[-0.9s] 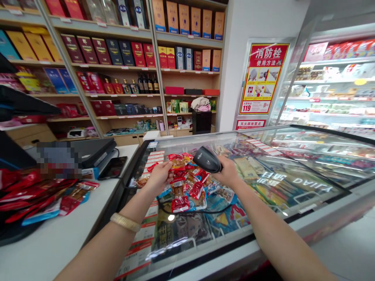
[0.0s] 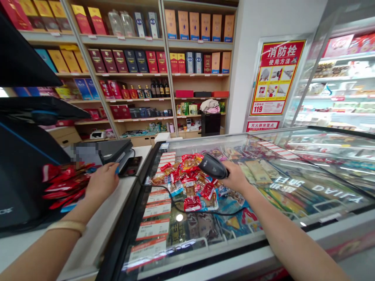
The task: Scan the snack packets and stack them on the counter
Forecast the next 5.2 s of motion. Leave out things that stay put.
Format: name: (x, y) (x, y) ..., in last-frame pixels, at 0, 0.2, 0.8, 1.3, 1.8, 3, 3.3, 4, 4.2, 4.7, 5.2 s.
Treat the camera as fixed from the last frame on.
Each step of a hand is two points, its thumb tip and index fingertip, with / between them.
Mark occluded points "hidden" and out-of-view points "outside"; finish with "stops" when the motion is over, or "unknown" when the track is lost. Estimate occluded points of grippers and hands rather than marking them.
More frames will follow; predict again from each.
black handheld barcode scanner: (213, 166) (213, 168) (211, 170) (209, 172) (206, 177) (213, 166) (212, 167) (210, 170) (209, 171) (209, 172) (205, 183)
blue snack packet: hidden (114, 179) (118, 159) (168, 166) (173, 168) (180, 178) stops
red snack packet: (104, 189) (104, 189) (104, 189) (104, 189) (104, 189) (104, 189) (100, 190) (118, 178) (122, 174) (148, 170) (168, 175)
left hand: (117, 174)/(118, 166) (111, 174)/(114, 166) (116, 159)/(113, 162) (171, 174)/(165, 166) (172, 177)/(170, 171) (145, 175)/(141, 167) (125, 183)/(122, 180) unknown
right hand: (218, 175)/(215, 169) (217, 176)/(214, 170) (216, 177)/(212, 171) (212, 181)/(211, 174) (209, 185)/(209, 180) (217, 176)/(215, 171) (216, 178)/(213, 172) (212, 178)/(211, 173) (212, 179)/(211, 173) (211, 182)/(210, 175) (209, 192)/(208, 187)

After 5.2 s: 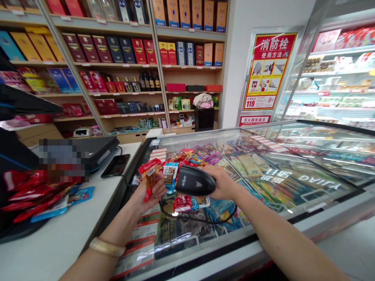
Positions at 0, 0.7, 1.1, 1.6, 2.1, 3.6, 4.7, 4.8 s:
black handheld barcode scanner: (195, 181) (205, 161) (206, 159) (206, 161) (205, 162) (202, 165) (198, 172) (198, 172)
red snack packet: (150, 176) (164, 177) (176, 179) (168, 196) stops
red snack packet: hidden hidden hidden hidden hidden (114, 160) (152, 171) (152, 170)
left hand: (162, 176)/(161, 179) (164, 169)/(167, 170) (177, 183)/(174, 170) (167, 177)/(169, 170) (99, 166)/(91, 159) (124, 163)/(120, 156) (157, 173)/(150, 166) (155, 173)/(148, 166)
right hand: (199, 190)/(199, 185) (204, 174)/(205, 169) (208, 169)/(208, 165) (209, 171)/(207, 164) (209, 172)/(207, 167) (205, 174)/(203, 168) (201, 181)/(198, 172) (201, 180)/(198, 173)

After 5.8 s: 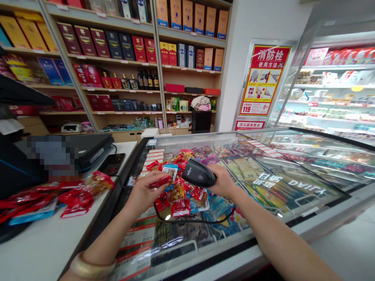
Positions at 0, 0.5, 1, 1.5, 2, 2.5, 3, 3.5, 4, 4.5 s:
black handheld barcode scanner: (199, 173) (198, 173) (196, 177) (193, 183) (193, 181) (194, 177) (211, 155) (209, 157) (206, 160) (206, 160)
red snack packet: (161, 181) (157, 172) (150, 169) (155, 169) (159, 170) (158, 171) (186, 165) (184, 171) stops
left hand: (168, 184)/(169, 178) (166, 175)/(163, 171) (157, 171)/(154, 170) (164, 171)/(161, 169) (166, 172)/(164, 169) (166, 173)/(164, 170) (179, 173)/(188, 166) (171, 179)/(177, 164) (100, 191)/(91, 182) (95, 185)/(88, 181)
right hand: (202, 183)/(201, 177) (202, 182)/(201, 177) (201, 186)/(198, 179) (200, 190)/(199, 186) (199, 189)/(196, 182) (200, 186)/(198, 178) (213, 165)/(213, 161) (211, 167)/(211, 160) (209, 169)/(209, 163) (208, 170)/(209, 165)

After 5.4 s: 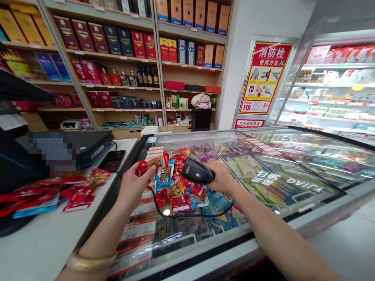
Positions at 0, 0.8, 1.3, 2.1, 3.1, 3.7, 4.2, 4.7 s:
black handheld barcode scanner: (197, 172) (194, 177) (199, 169) (202, 165) (201, 165) (198, 172) (196, 177) (196, 176)
red snack packet: (153, 163) (156, 166) (159, 166) (172, 175) (172, 175) hidden hidden hidden
left hand: (158, 167)/(149, 171) (161, 169)/(154, 175) (161, 169)/(158, 167) (125, 168)/(119, 160) unknown
right hand: (201, 180)/(199, 172) (200, 184)/(197, 178) (202, 178)/(200, 172) (205, 175)/(204, 170) (206, 174)/(202, 168) (202, 180)/(200, 174) (200, 185)/(200, 180) (200, 184)/(199, 179)

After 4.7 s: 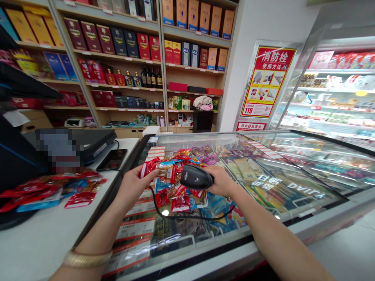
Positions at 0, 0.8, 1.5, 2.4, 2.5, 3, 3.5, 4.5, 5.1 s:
black handheld barcode scanner: (196, 177) (204, 165) (204, 165) (199, 172) (199, 173) (197, 173) (198, 172) (201, 168) (200, 169)
red snack packet: (159, 169) (173, 179) (173, 179) (173, 179) (173, 179) hidden hidden hidden hidden
red snack packet: (84, 195) (84, 195) (92, 188) (147, 164) (149, 165) (157, 165) (155, 162) (140, 172) (140, 172)
red snack packet: hidden hidden hidden (86, 175) (86, 175) (86, 175) (86, 175) hidden (78, 156)
left hand: (161, 171)/(156, 171) (164, 175)/(167, 165) (111, 188)/(105, 179) (156, 167)/(154, 161) (159, 167)/(157, 162) (165, 170)/(164, 163) (161, 169)/(161, 161) unknown
right hand: (200, 185)/(199, 180) (207, 175)/(205, 171) (206, 176)/(204, 169) (200, 181)/(200, 176) (199, 182)/(200, 178) (198, 184)/(198, 178) (197, 183)/(198, 177) (201, 178)/(200, 172) (200, 180)/(198, 172)

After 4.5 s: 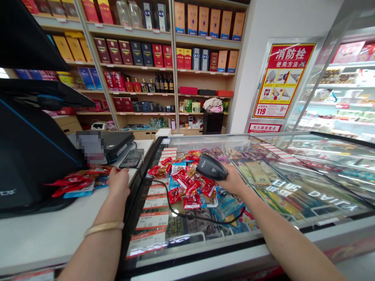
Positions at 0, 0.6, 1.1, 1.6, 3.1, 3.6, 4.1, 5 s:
black handheld barcode scanner: (212, 168) (210, 169) (210, 169) (208, 173) (210, 172) (210, 172) (210, 172) (206, 176)
red snack packet: hidden (108, 154) (148, 154) (164, 159) (179, 180) stops
red snack packet: hidden hidden hidden hidden (96, 171) (100, 163) (103, 154) (164, 161)
right hand: (211, 177)/(210, 172) (210, 179)/(208, 172) (211, 179)/(210, 174) (209, 182)/(206, 174) (212, 180)/(210, 176) (211, 180)/(210, 176) (211, 181)/(210, 176) (208, 185)/(209, 180)

